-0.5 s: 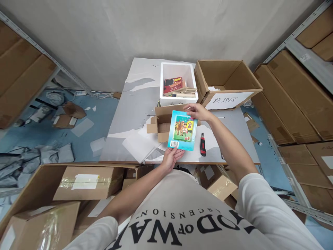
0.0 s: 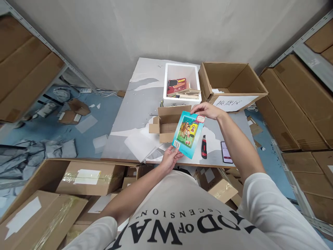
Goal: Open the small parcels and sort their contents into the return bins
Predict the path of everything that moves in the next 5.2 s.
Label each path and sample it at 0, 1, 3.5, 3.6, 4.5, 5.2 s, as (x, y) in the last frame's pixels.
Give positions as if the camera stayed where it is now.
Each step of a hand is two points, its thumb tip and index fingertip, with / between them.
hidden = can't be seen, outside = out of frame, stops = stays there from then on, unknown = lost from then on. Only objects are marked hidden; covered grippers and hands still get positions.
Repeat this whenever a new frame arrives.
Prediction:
turquoise children's book: (188, 134) (187, 129) (179, 85) stops
small cardboard box with loose flaps: (169, 123) (169, 123) (179, 127) (180, 126) (179, 134) (180, 136)
white wrapping sheet: (141, 145) (141, 145) (141, 145) (141, 145) hidden (155, 146)
left hand: (179, 148)/(177, 147) (182, 148)/(181, 150) (163, 145)/(163, 141) (162, 147)/(163, 142) unknown
right hand: (194, 116)/(191, 114) (188, 111)/(188, 113) unknown

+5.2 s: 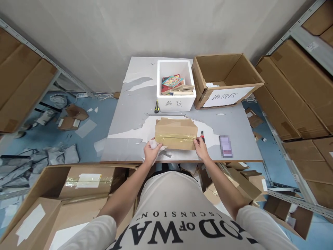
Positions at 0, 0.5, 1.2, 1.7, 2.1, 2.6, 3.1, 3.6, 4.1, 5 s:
small cardboard box with loose flaps: (176, 134) (178, 133) (177, 131) (175, 132) (175, 132) (178, 133) (179, 136) (180, 138) (180, 137) (213, 156)
red and black utility knife: (202, 137) (202, 137) (202, 139) (170, 130) (172, 132) (194, 132) (205, 138) (219, 138) (207, 140) (210, 142)
white wrapping sheet: (151, 146) (159, 148) (164, 150) (165, 151) (165, 150) (165, 150) (165, 150) (165, 150) (167, 153) (183, 155)
left hand: (161, 144)/(156, 139) (167, 137)/(159, 136) (166, 137)/(159, 139) (166, 137)/(160, 139) (166, 137)/(160, 139) (166, 138)/(158, 139) (166, 138)/(158, 139) (167, 138)/(159, 139) (165, 140)/(158, 143) (182, 162)/(176, 150)
right hand: (194, 140)/(194, 140) (194, 137)/(193, 142) (201, 145)/(206, 141) (176, 134)/(169, 130) (181, 134)/(170, 131) (204, 134)/(193, 133) (218, 140)/(203, 137) (225, 143)/(219, 136) (205, 147)/(208, 142) (217, 178)/(217, 168)

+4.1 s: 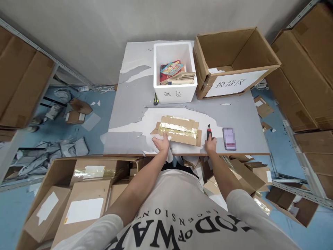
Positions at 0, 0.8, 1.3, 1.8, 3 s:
small cardboard box with loose flaps: (178, 131) (213, 151) (278, 221) (263, 203) hidden
white wrapping sheet: (166, 147) (184, 151) (242, 202) (243, 192) (243, 192)
left hand: (164, 133)/(157, 136) (180, 157)/(175, 145) (257, 201)/(252, 185) (211, 161)/(210, 143) unknown
right hand: (207, 140)/(210, 134) (218, 172)/(218, 162) outside/(278, 249) unknown

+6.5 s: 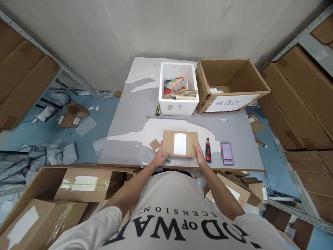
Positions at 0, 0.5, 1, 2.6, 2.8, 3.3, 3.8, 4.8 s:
left hand: (169, 153)/(163, 140) (166, 157)/(166, 150) (165, 151)/(166, 148) (163, 152)/(163, 146) (164, 152)/(165, 150) (162, 148)/(163, 147) (165, 140)/(164, 140) (163, 156)/(162, 148)
right hand: (198, 147)/(197, 140) (192, 159)/(194, 150) (194, 153)/(192, 149) (194, 158)/(196, 148) (194, 155)/(192, 151) (197, 149)/(195, 149) (196, 140)/(196, 146) (194, 159)/(193, 150)

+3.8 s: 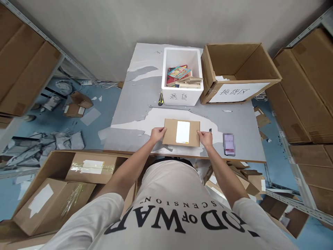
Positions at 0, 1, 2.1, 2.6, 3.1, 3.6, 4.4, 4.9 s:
left hand: (167, 129)/(166, 130) (165, 145)/(164, 137) (166, 128)/(165, 134) (168, 129)/(167, 128) (162, 135)/(161, 132) (165, 139)/(166, 138) (165, 131)/(165, 131) (162, 138)/(162, 134)
right hand: (198, 130)/(197, 136) (195, 148)/(195, 140) (198, 132)/(201, 142) (197, 129)/(198, 136) (201, 141)/(202, 135) (194, 142)/(194, 142) (195, 132)/(195, 137) (199, 140)/(198, 137)

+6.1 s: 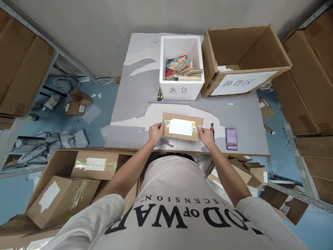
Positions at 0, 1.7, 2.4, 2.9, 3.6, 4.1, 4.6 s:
red and black utility knife: (212, 131) (191, 110) (172, 122) (174, 123) (208, 126) (223, 127) (211, 133)
left hand: (165, 124)/(165, 126) (178, 144)/(177, 132) (179, 146)/(178, 132) (178, 146)/(177, 131) (179, 146)/(177, 132) (179, 145)/(177, 132) (179, 139)/(177, 117)
right hand: (198, 127)/(199, 136) (199, 120)/(196, 109) (185, 126)/(172, 124) (184, 127)/(173, 124) (222, 129)/(205, 127) (230, 134)/(220, 126) (210, 137)/(211, 130)

